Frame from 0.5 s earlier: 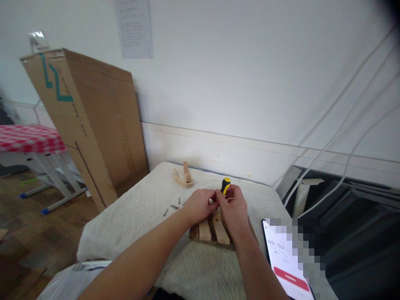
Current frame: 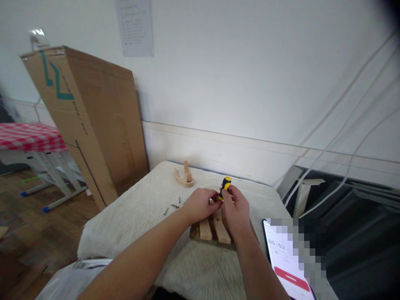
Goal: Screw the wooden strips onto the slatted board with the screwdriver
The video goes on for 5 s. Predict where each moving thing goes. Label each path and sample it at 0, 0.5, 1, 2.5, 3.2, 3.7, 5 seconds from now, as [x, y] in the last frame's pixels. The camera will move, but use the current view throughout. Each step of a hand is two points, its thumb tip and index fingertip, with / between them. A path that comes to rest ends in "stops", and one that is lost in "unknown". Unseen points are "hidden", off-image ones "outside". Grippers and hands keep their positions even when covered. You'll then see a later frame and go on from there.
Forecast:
left hand: [221, 203]/[220, 204] [217, 196]/[220, 197] [218, 200]/[221, 196] [218, 199]/[219, 194] [219, 202]/[220, 198] [219, 201]/[219, 200] [221, 198]/[221, 198]

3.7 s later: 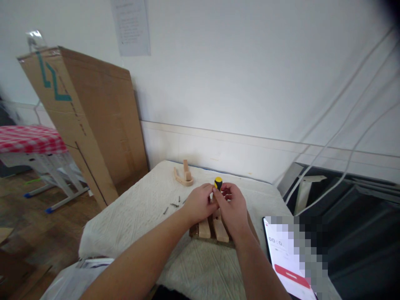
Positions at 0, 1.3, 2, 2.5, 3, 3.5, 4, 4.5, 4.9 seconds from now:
right hand: [216, 188]/[219, 189] [222, 187]/[218, 185] [219, 187]/[218, 187] [216, 188]/[219, 188] [216, 187]/[221, 191] [217, 188]/[220, 188] [219, 188]/[222, 178] [218, 188]/[222, 178] [218, 188]/[220, 180]

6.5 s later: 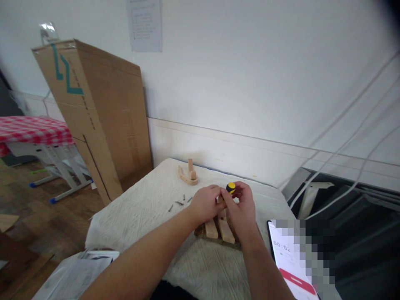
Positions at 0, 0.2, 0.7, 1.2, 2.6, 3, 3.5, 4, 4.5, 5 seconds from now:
right hand: [225, 190]/[231, 184] [226, 190]/[229, 183] [225, 190]/[232, 186] [223, 190]/[228, 190] [220, 193]/[228, 190] [221, 192]/[229, 190] [222, 193]/[225, 189] [223, 193]/[226, 186] [222, 195]/[223, 189] [224, 195]/[222, 188]

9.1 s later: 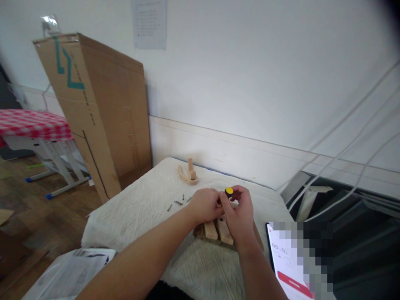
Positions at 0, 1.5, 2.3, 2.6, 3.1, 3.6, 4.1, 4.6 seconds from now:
yellow and black screwdriver: [229, 193] [228, 193] [229, 191] [227, 192] [232, 194] [240, 195] [247, 195] [246, 194]
left hand: [227, 205]/[221, 205] [227, 207]/[221, 205] [228, 205]/[222, 206] [226, 205]/[220, 205] [228, 207]/[223, 205] [227, 205]/[226, 203] stops
right hand: [224, 194]/[230, 189] [226, 195]/[226, 190] [226, 193]/[226, 187] [223, 193]/[228, 189] [233, 191]/[236, 181] [248, 193]/[249, 181] [258, 193]/[260, 183] [249, 190]/[259, 181]

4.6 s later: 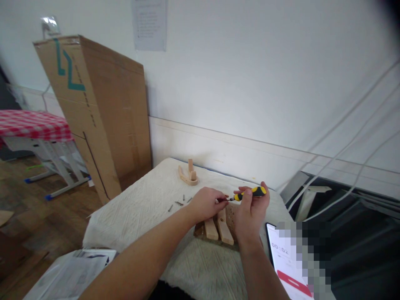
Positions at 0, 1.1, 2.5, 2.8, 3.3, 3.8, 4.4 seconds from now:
yellow and black screwdriver: [247, 194] [249, 194] [250, 195] [249, 195] [243, 197] [237, 197] [236, 195]
left hand: [229, 204]/[228, 205] [210, 177]/[211, 179] [223, 217]/[228, 220] [222, 218]/[229, 221] [224, 221]/[224, 218] [223, 220]/[222, 218] [222, 220]/[221, 220]
right hand: [249, 190]/[259, 182] [249, 190]/[255, 184] [251, 190]/[255, 185] [250, 189]/[254, 185] [244, 189]/[247, 184] [235, 190]/[239, 184] [232, 190]/[237, 184]

